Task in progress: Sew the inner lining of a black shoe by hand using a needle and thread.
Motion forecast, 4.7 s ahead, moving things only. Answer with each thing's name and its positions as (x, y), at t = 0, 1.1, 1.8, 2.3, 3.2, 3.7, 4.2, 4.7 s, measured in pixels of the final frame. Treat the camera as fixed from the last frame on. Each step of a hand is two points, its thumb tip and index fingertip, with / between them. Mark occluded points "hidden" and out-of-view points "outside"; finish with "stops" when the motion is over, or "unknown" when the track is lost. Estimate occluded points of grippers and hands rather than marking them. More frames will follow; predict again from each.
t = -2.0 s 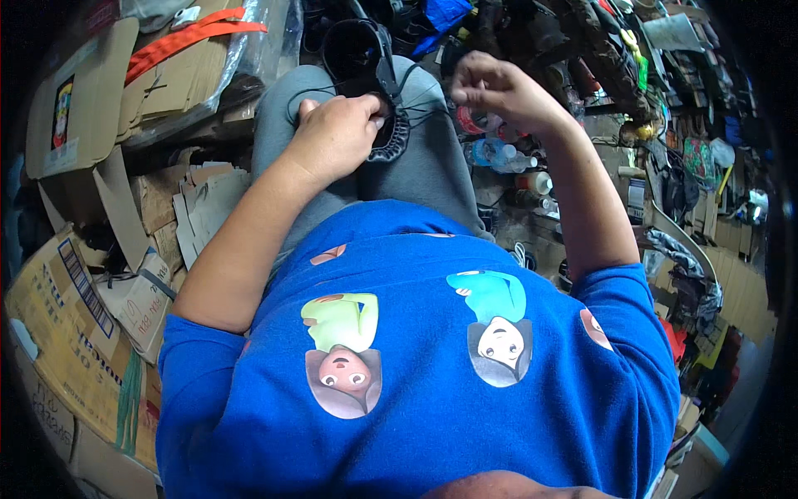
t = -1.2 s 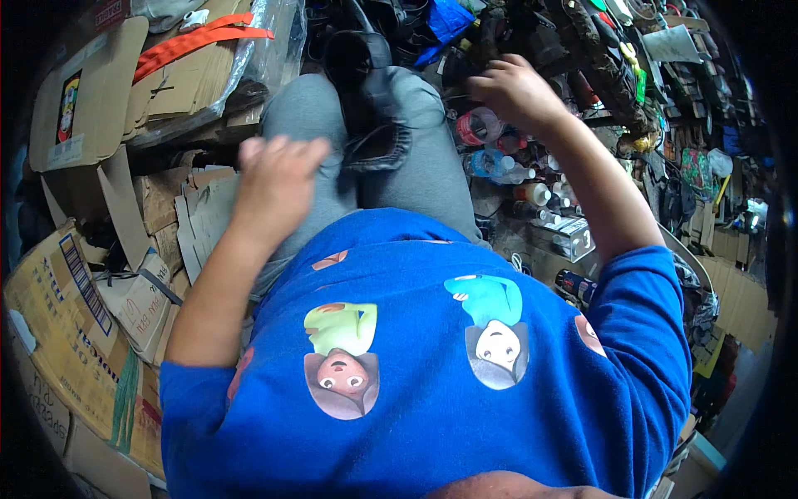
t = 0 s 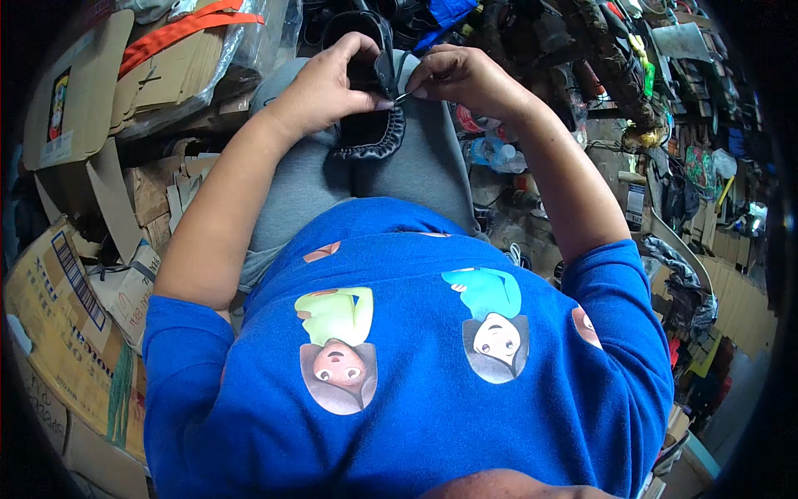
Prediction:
sewing needle: (401, 97) (406, 97) (408, 101) (412, 102) (412, 108) stops
left hand: (386, 96)/(387, 60) (385, 99)/(397, 86) (384, 101)/(396, 90) (390, 103)/(398, 95) (393, 106)/(400, 99) (393, 106)/(402, 97) (390, 106)/(399, 98) (388, 111)/(396, 107)
right hand: (425, 92)/(415, 87) (423, 99)/(416, 92) (419, 106)/(411, 97) (422, 101)/(418, 95) (422, 112)/(417, 105) (433, 108)/(424, 98) (422, 110)/(417, 104) (428, 118)/(421, 107)

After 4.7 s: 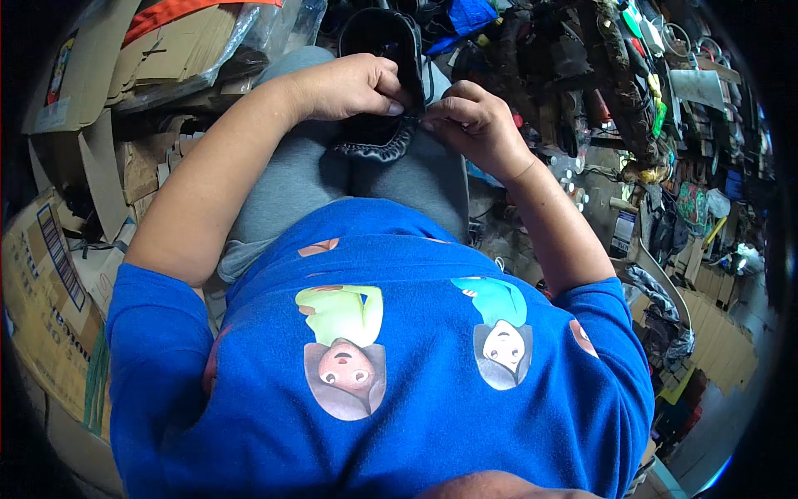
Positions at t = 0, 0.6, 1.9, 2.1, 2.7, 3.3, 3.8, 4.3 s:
black leather shoe: (380, 85) (383, 86) (399, 86) (385, 93) (382, 93) stops
left hand: (394, 116)/(402, 113) (379, 116)/(385, 107) (400, 111)/(412, 113) (387, 110)/(393, 111) (392, 124)/(393, 117) (388, 110)/(388, 104) (381, 110)/(384, 106) (382, 111)/(391, 110)

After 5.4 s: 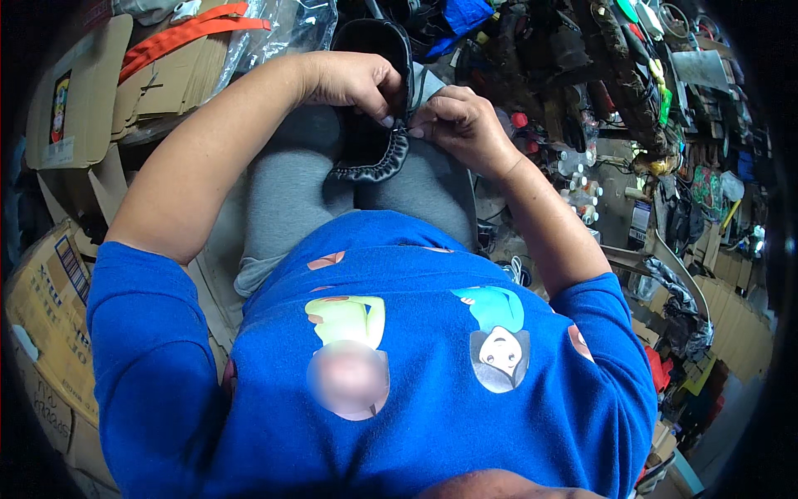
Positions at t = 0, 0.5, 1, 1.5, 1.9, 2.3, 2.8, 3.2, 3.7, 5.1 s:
sewing needle: (408, 130) (405, 126) hidden hidden hidden hidden hidden hidden hidden (488, 107)
black thread: hidden hidden hidden (436, 168) (436, 168) (435, 126) (429, 148) (433, 151) (445, 136) (448, 158)
left hand: (386, 127)/(396, 123) (384, 125)/(388, 115) (383, 125)/(379, 105) (374, 118)/(386, 106) (383, 108)/(393, 89) (355, 149)/(356, 129) (303, 26)/(322, 50) (301, 21)/(294, 56) (225, 95)/(232, 86) (389, 112)/(388, 110)
right hand: (421, 134)/(417, 124) (425, 143)/(416, 133) (412, 144)/(415, 141) (425, 134)/(422, 134) (419, 128)/(416, 123) (524, 114)/(499, 105) (449, 160)/(470, 172) (455, 180)/(476, 193) (534, 127)/(505, 125) (499, 132)/(508, 155)

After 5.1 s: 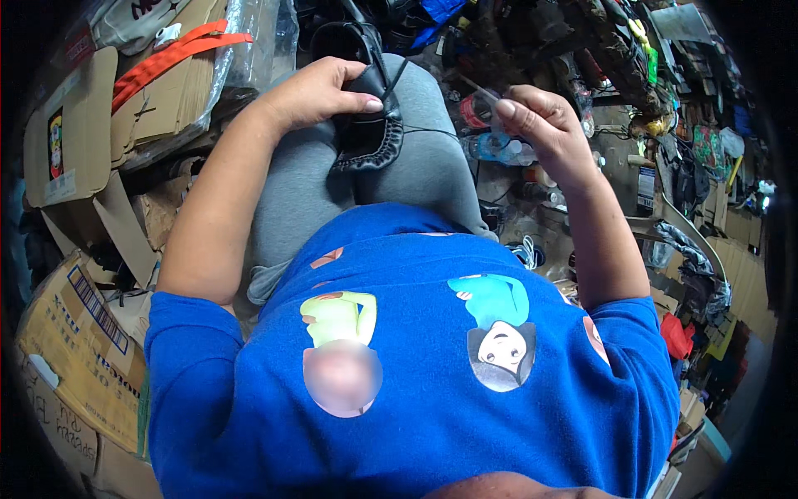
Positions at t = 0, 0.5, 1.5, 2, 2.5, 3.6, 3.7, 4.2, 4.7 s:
black leather shoe: (363, 95) (364, 95) (364, 94) (364, 92) (383, 90) stops
sewing needle: (475, 86) (433, 99) (409, 102) (405, 101) hidden hidden hidden hidden hidden
left hand: (380, 105)/(380, 103) (387, 110)/(384, 104) (356, 127)/(377, 95) (381, 105)/(388, 93) (400, 106)/(413, 92) (400, 108)/(410, 101) (401, 108)/(412, 102) (400, 106)/(409, 97) (401, 105)/(416, 97)
right hand: (489, 109)/(502, 131) (439, 106)/(428, 96) (430, 106)/(420, 98) (431, 103)/(418, 95) (456, 105)/(444, 97) (445, 108)/(439, 100) (444, 112)/(438, 103) (450, 111)/(442, 100) (447, 97)/(435, 93)

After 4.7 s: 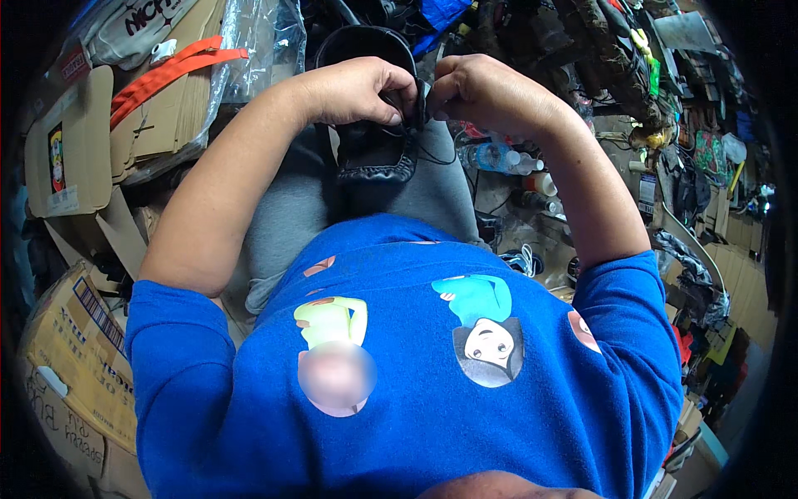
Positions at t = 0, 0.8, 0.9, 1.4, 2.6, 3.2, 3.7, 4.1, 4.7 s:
black leather shoe: (373, 105) (375, 103) (375, 103) (371, 104) (367, 104) (383, 113) (385, 126) (387, 129) (392, 133)
sewing needle: hidden hidden hidden hidden hidden hidden (424, 153) (427, 160) (422, 173)
left hand: (396, 123)/(411, 114) (397, 122)/(410, 115) (398, 122)/(411, 115) (399, 123)/(409, 114) (392, 126)/(401, 116) (374, 152)/(390, 139) (368, 180)/(392, 166) (371, 194)/(393, 179) (371, 205)/(389, 188)
right hand: (443, 115)/(431, 111) (444, 122)/(435, 113) (443, 118)/(435, 111) (435, 127)/(429, 119) (441, 127)/(424, 107) (464, 139)/(441, 114) (472, 138)/(455, 126) (476, 142)/(455, 132) (466, 150)/(456, 141)

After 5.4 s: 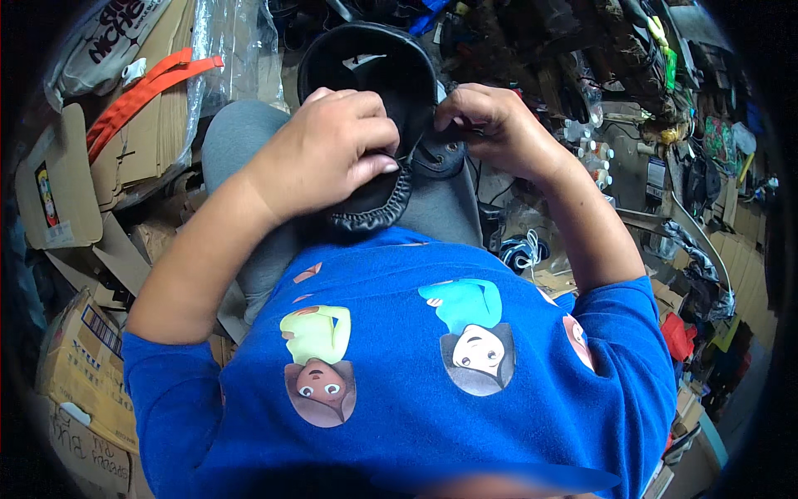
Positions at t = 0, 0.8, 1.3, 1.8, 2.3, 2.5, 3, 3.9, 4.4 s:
black leather shoe: (374, 125) (347, 115) (347, 115) (348, 114) (361, 108) (361, 107) (358, 107) (343, 100) (343, 100)
sewing needle: (416, 145) (416, 107) (418, 102) hidden hidden hidden hidden (236, 80) hidden
black thread: (419, 163) (419, 163) (419, 163) (419, 163) hidden hidden hidden (282, 127) (252, 172)
left hand: (384, 162)/(383, 146) (368, 133)/(366, 125) (376, 132)/(372, 122) (380, 131)/(375, 123) (380, 134)/(395, 116) (382, 133)/(400, 116) (384, 131)/(395, 117) (219, 84)/(230, 56) (141, 174)/(147, 140)
right hand: (462, 139)/(444, 124) (422, 121)/(411, 111) (418, 116)/(407, 110) (418, 127)/(406, 118) (430, 123)/(423, 122) (432, 121)/(423, 121) (433, 118)/(421, 119) (412, 118)/(396, 108) (411, 122)/(389, 116)

